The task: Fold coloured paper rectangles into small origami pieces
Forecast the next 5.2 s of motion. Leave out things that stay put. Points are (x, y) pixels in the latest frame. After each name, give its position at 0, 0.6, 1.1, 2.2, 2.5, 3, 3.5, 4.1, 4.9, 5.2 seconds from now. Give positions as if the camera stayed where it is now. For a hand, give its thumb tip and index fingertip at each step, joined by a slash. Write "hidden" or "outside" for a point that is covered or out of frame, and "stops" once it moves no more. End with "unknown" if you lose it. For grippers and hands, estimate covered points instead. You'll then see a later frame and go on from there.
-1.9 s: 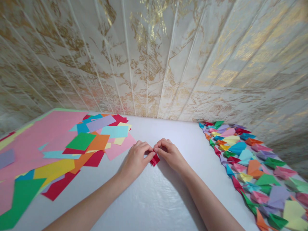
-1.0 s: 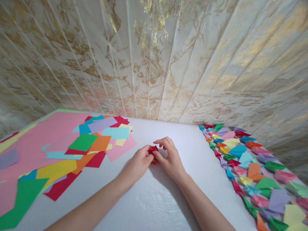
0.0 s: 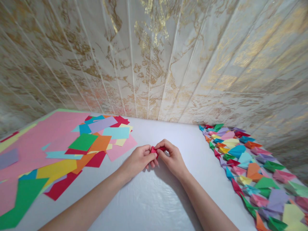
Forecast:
small red origami paper piece: (154, 151) (156, 154) (157, 154) (153, 151) (154, 151) (155, 152) (154, 152) (154, 154) (150, 156) (149, 158)
left hand: (158, 154)/(156, 158) (156, 149)/(156, 159) (156, 150)/(156, 158) (155, 147)/(153, 156) (155, 147)/(152, 155) (157, 147)/(156, 156) (159, 149)/(158, 154) (158, 148)/(157, 155) (150, 157)/(152, 158) (147, 166)/(153, 160)
right hand: (158, 149)/(155, 151) (160, 150)/(157, 151) (160, 150)/(154, 152) (155, 147)/(154, 149) (156, 146)/(157, 150) (158, 145)/(160, 152) (157, 146)/(159, 152) (158, 146)/(160, 154) (161, 146)/(159, 144) (157, 159)/(154, 158)

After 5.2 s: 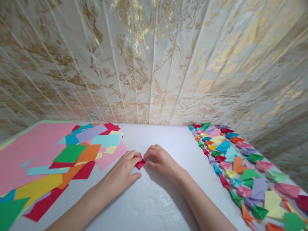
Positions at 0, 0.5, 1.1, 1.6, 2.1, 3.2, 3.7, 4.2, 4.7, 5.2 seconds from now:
small red origami paper piece: (140, 163) (138, 162) (143, 160) (144, 161) (141, 161) (140, 161) (141, 155) (142, 158) (143, 157) (143, 155)
left hand: (139, 172)/(145, 165) (137, 167)/(141, 166) (140, 158)/(142, 162) (140, 159)/(142, 162) (140, 158)/(141, 162) (140, 151)/(140, 158) (146, 156)/(150, 155) (144, 159)/(150, 157) (145, 154)/(146, 162) (143, 153)/(144, 163)
right hand: (148, 163)/(144, 163) (142, 163)/(141, 165) (147, 158)/(145, 159) (147, 157)/(143, 159) (143, 160)/(143, 158) (143, 157)/(144, 159) (145, 154)/(144, 154) (146, 156)/(139, 158) (146, 152)/(144, 151) (148, 148)/(145, 150)

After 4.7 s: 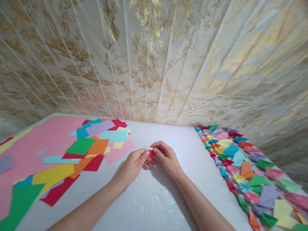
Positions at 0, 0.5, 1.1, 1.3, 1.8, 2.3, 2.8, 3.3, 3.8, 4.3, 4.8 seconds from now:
small red origami paper piece: (151, 154) (151, 152) (152, 155) (151, 156) (151, 156) (152, 156) (150, 156) (150, 155) (150, 147) stops
left hand: (153, 151)/(153, 159) (151, 150)/(151, 160) (144, 167)/(152, 157) (144, 167)/(151, 157) (140, 171)/(145, 158) (150, 157)/(153, 158) (147, 155)/(151, 155) (148, 155)/(148, 159) (146, 149)/(146, 152) (151, 151)/(153, 151) (153, 152)/(151, 155)
right hand: (154, 149)/(151, 149) (156, 146)/(152, 147) (155, 150)/(155, 152) (153, 151)/(157, 144) (159, 151)/(157, 140) (160, 152)/(153, 154) (156, 156)/(152, 154) (153, 154)/(152, 156) (154, 149)/(153, 149) (154, 148)/(153, 149) (152, 150)/(152, 152)

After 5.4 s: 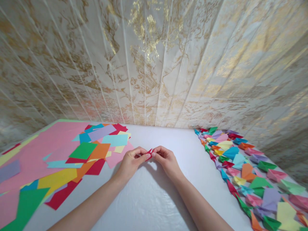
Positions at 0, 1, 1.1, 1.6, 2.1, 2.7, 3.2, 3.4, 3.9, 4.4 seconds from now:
small red origami paper piece: (150, 153) (150, 153) (150, 154) (151, 155) (151, 156) (154, 154) (155, 150) (156, 150) (155, 154) (154, 152)
right hand: (151, 153)/(152, 156) (150, 155)/(153, 158) (150, 155)/(152, 156) (149, 156)/(150, 157) (150, 154)/(151, 158) (151, 151)/(154, 156) (155, 149)/(156, 155) (155, 149)/(156, 155) (156, 149)/(157, 151) (154, 150)/(155, 152)

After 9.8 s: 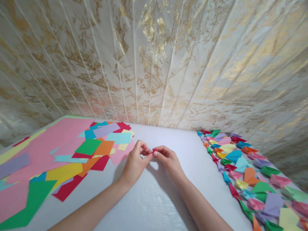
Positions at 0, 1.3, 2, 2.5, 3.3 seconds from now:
small red origami paper piece: (153, 153) (158, 163) (161, 175) outside hidden
left hand: (153, 153)/(147, 151) (163, 166)/(161, 172) (163, 177)/(163, 186) (155, 191)/(156, 197) (156, 194)/(156, 200)
right hand: (153, 152)/(154, 151) (162, 162)/(159, 163) (164, 176)/(163, 177) outside outside

